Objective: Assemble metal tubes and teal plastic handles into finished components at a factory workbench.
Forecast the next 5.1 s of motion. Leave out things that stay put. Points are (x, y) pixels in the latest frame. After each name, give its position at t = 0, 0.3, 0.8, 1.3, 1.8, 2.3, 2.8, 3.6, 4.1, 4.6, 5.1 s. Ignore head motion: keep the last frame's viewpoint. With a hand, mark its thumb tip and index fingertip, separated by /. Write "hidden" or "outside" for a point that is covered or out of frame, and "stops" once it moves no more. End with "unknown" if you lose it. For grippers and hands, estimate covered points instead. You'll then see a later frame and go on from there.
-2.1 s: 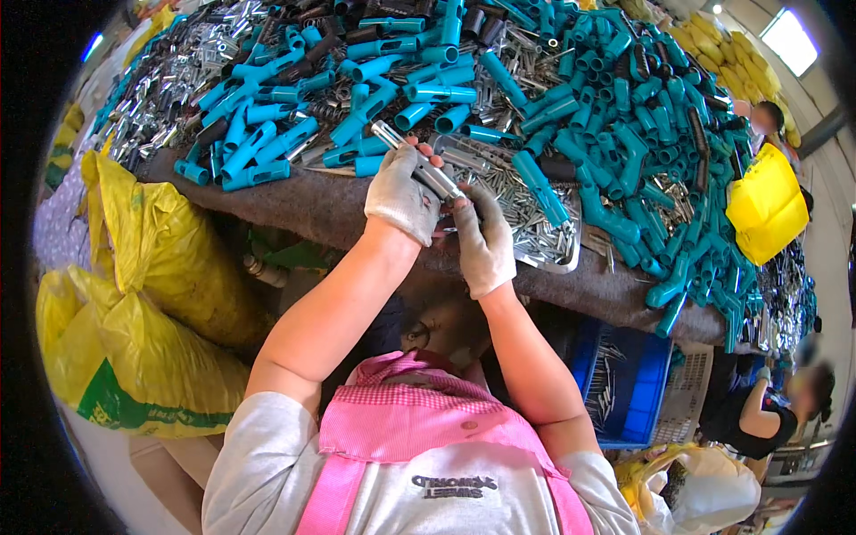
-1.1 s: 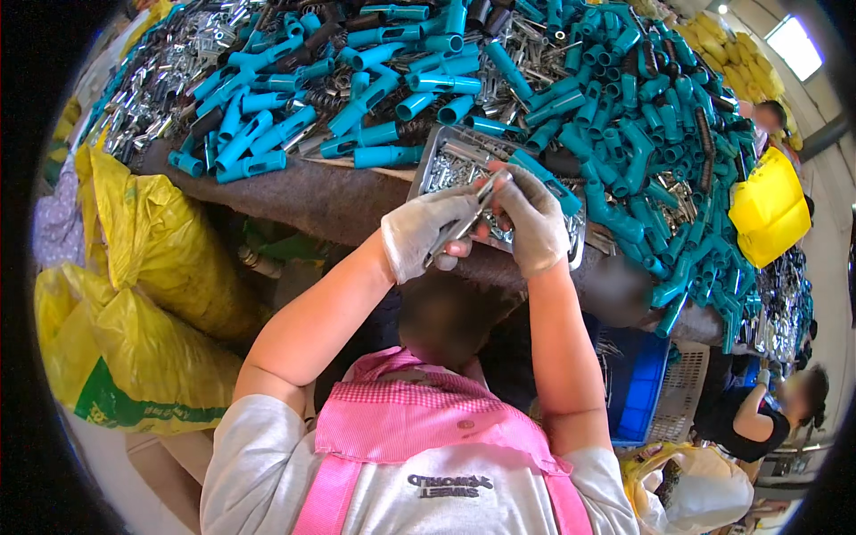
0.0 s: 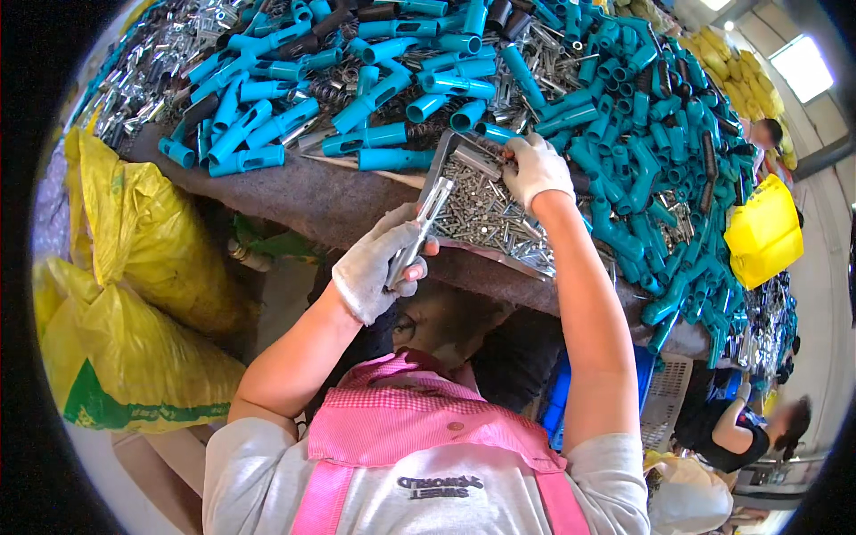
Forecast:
slotted silver metal tube: (420, 231) (411, 222) (419, 245) (440, 263) (439, 268) (439, 270) (441, 272) (441, 281) (443, 284) (442, 281) (452, 281)
small silver metal insert: (443, 189) (438, 180) (463, 221) (482, 250) (479, 255) (480, 257) (482, 261) (484, 272) (484, 275) (483, 271) (491, 272)
thin metal rod: hidden (501, 114) (560, 210) (535, 230) (534, 233) (530, 240) (512, 256) (509, 270) stops
left hand: (413, 226)/(426, 209) (405, 212)/(420, 198) (414, 240)/(434, 226) (433, 265)/(453, 249) (430, 267)/(451, 253) (433, 267)/(451, 258) (439, 275)/(457, 261) (437, 280)/(458, 272) (439, 283)/(455, 277) (435, 278)/(451, 273) (445, 279)/(464, 270)
right hand: (509, 165)/(513, 148) (518, 152)/(525, 139) (562, 223)/(556, 203) (540, 243)/(530, 225) (538, 247)/(532, 229) (536, 250)/(529, 235) (527, 263)/(522, 247) (533, 275)/(522, 259) (531, 280)/(522, 264) (530, 274)/(522, 263) (515, 281)/(509, 265)

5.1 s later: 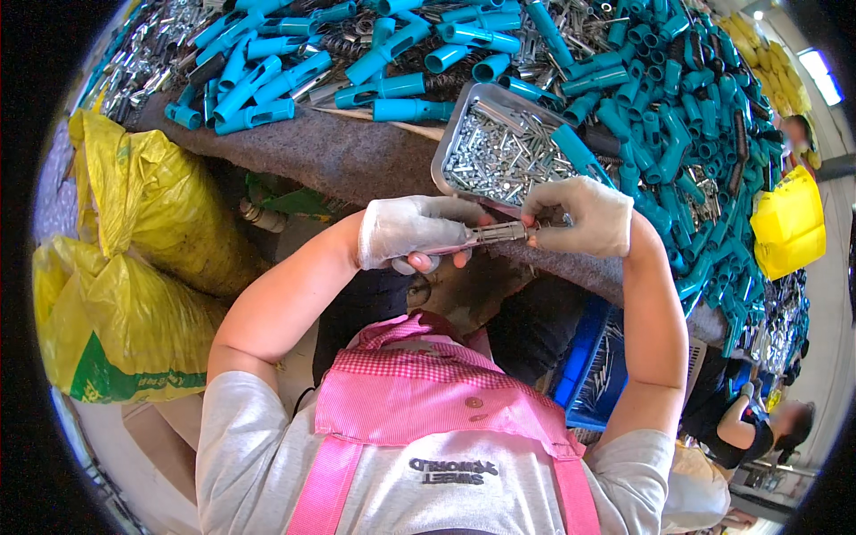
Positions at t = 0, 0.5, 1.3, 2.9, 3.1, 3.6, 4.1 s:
slotted silver metal tube: (471, 239) (473, 242) (479, 233) (473, 264) (473, 250) (459, 245) (459, 287)
thin metal rod: (530, 230) (529, 225) (545, 217) hidden hidden hidden hidden
teal slotted plastic sleeve: (580, 156) (580, 156) (580, 156) (580, 156) (580, 156) (593, 222) (526, 276)
left hand: (463, 237)/(484, 228) (469, 234)/(486, 225) (467, 232)/(483, 219) (469, 259)/(482, 251) (464, 249)/(475, 239) (450, 237)/(468, 231) (480, 265)/(487, 268)
right hand: (538, 243)/(533, 226) (520, 242)/(517, 218) (545, 223)/(541, 205) (530, 244)/(522, 226) (578, 212)/(583, 190) (605, 246)/(605, 208) (556, 256)/(536, 255)

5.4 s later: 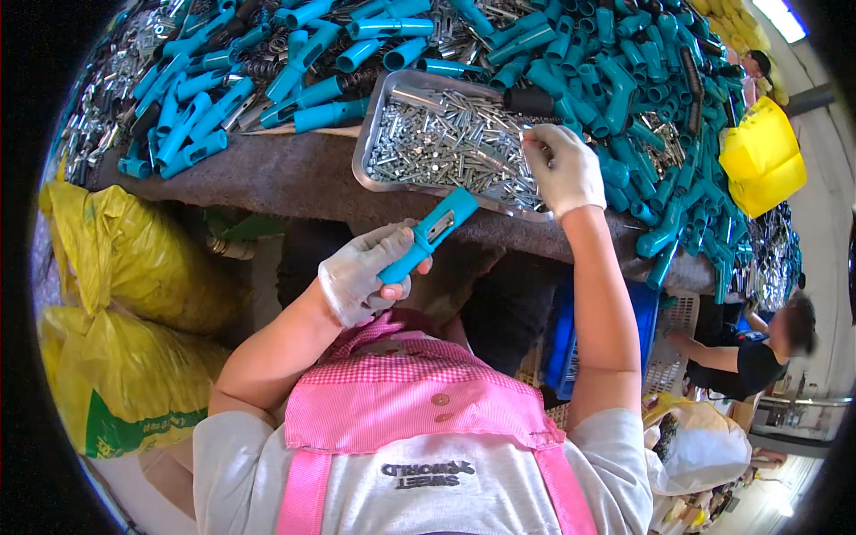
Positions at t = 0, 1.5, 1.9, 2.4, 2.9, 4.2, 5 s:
slotted silver metal tube: (439, 229) hidden hidden hidden (352, 305) (387, 203) (349, 298)
teal slotted plastic sleeve: (428, 235) (431, 224) (443, 241) (414, 218) (357, 220) (393, 207) (347, 215)
left hand: (406, 228)/(423, 237) (415, 231)/(432, 226) (417, 253)/(433, 232) (393, 276)/(386, 224) (342, 212)/(373, 225) (379, 217)/(395, 198) (334, 209)/(362, 217)
right hand: (534, 145)/(534, 133) (446, 233)/(450, 228) (443, 247)/(439, 221) (406, 226)/(409, 211) (433, 146)/(434, 139) (401, 217)/(408, 212) (412, 147)/(419, 138)

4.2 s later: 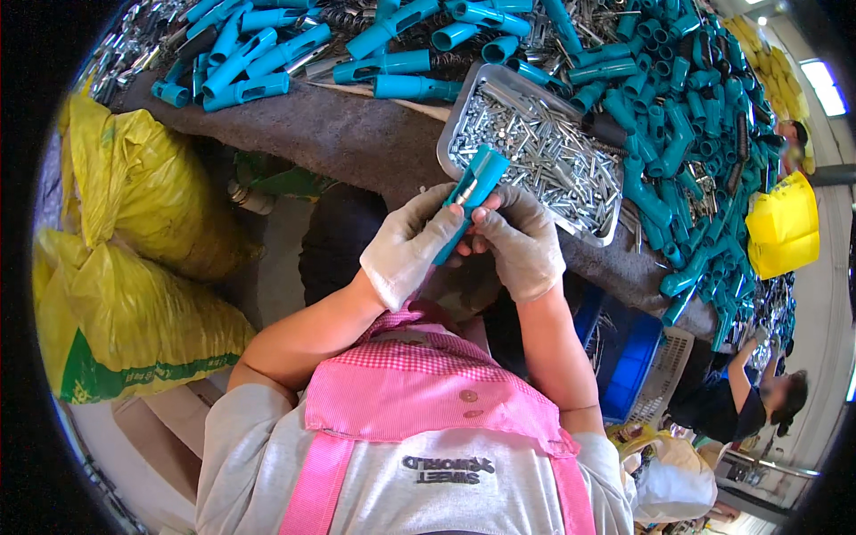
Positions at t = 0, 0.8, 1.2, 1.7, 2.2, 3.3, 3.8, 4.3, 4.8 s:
slotted silver metal tube: (464, 195) (401, 283) (402, 291) (396, 294) (411, 303) (432, 291) (422, 261) (436, 245) (385, 271)
teal slotted plastic sleeve: (469, 201) (418, 196) (424, 197) (442, 198) (467, 213) (459, 208) (410, 179) (407, 153) (393, 182)
left hand: (458, 208)/(469, 191) (408, 188)/(430, 202) (407, 183)/(450, 191) (426, 190)/(471, 194) (455, 204)/(502, 214) (434, 193)/(471, 202) (382, 164)/(428, 166) (378, 148)/(426, 147) (372, 167)/(408, 177)
right hand: (474, 212)/(480, 208) (489, 143)/(495, 135) (485, 143)/(494, 134) (473, 216)/(473, 202) (487, 234)/(487, 224) (427, 300)/(429, 253) (417, 284)/(425, 284) (430, 265)/(427, 255) (560, 103)/(558, 94)

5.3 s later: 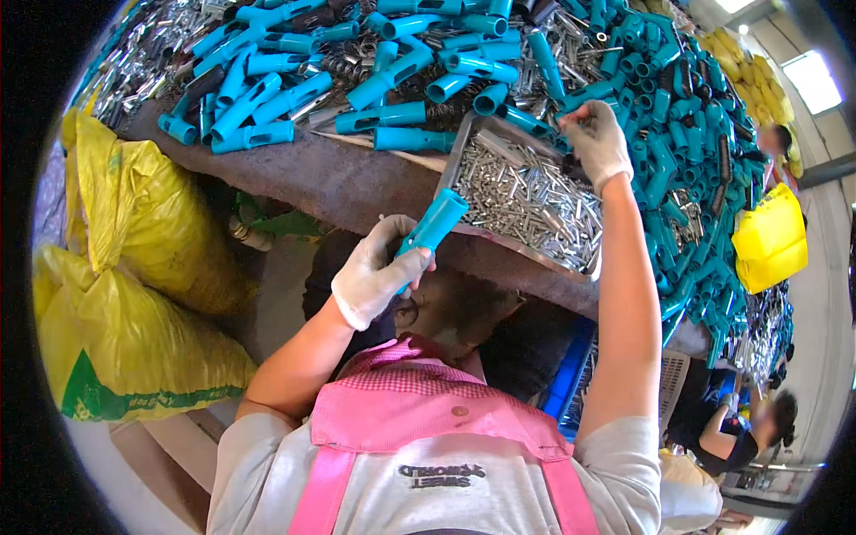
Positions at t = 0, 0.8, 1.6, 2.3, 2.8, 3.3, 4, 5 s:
teal slotted plastic sleeve: (428, 234) (477, 248) (456, 268) (451, 257) (465, 302) (457, 286) (404, 378) (402, 374)
black grip sleeve: hidden (546, 244) (506, 264) (462, 251) (495, 291) (470, 277) (430, 378) (431, 378)
teal angled plastic handle: (628, 229) (628, 229) (628, 229) (628, 229) (628, 229) (629, 205) (529, 369) (502, 389)
dark coil spring: hidden hidden hidden hidden hidden (503, 253) (473, 371) hidden
left hand: (425, 254)/(423, 240) (463, 270)/(460, 233) (467, 287)/(456, 256) (473, 284)/(459, 233) (486, 315)/(496, 265) (475, 306)/(470, 267) (420, 402)/(433, 373) (410, 397)/(423, 374)
right hand: (562, 118)/(572, 119) (547, 229)/(540, 222) (531, 283)/(523, 236) (601, 177)/(590, 161) (531, 287)/(540, 277) (622, 230)/(641, 204) (527, 391)/(519, 369) (506, 388)/(503, 375)

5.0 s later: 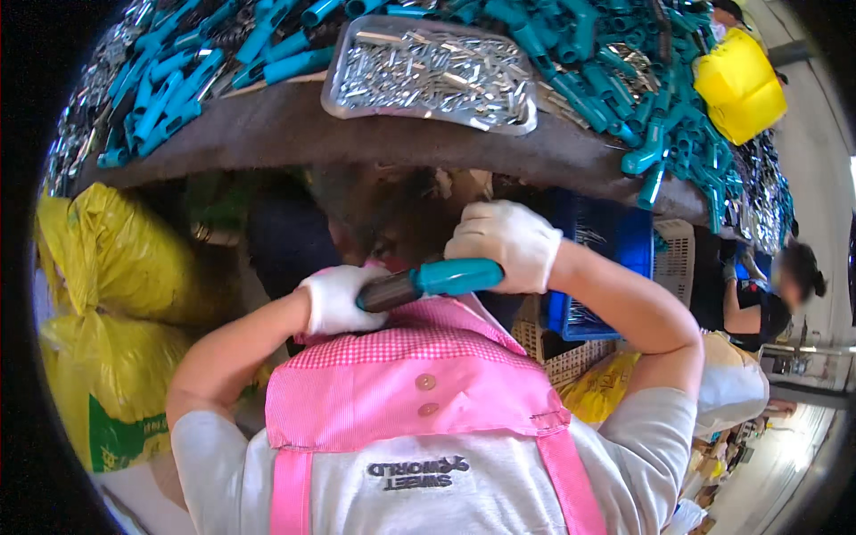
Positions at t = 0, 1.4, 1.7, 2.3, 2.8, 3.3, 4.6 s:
slotted silver metal tube: hidden hidden hidden hidden (236, 86) (398, 153) (373, 145)
teal slotted plastic sleeve: (364, 300) hidden hidden hidden (287, 111) (370, 196) (352, 203)
black grip sleeve: (389, 292) (344, 225) (352, 223) (374, 241) (341, 145) hidden (339, 243)
teal angled plastic handle: (461, 277) (396, 203) (411, 206) (445, 245) (409, 185) (321, 271) (323, 272)
left hand: (377, 321)/(387, 294) (362, 242)/(355, 217) (372, 243)/(365, 209) (360, 265)/(366, 228) (265, 105)/(286, 77) (379, 183)/(396, 163) (357, 169)/(384, 167)
right hand: (469, 277)/(458, 261) (482, 211)/(421, 161) (489, 193)/(436, 153) (453, 257)/(432, 200) (415, 208)/(403, 150) (471, 82)/(467, 60) (432, 27)/(432, 14)

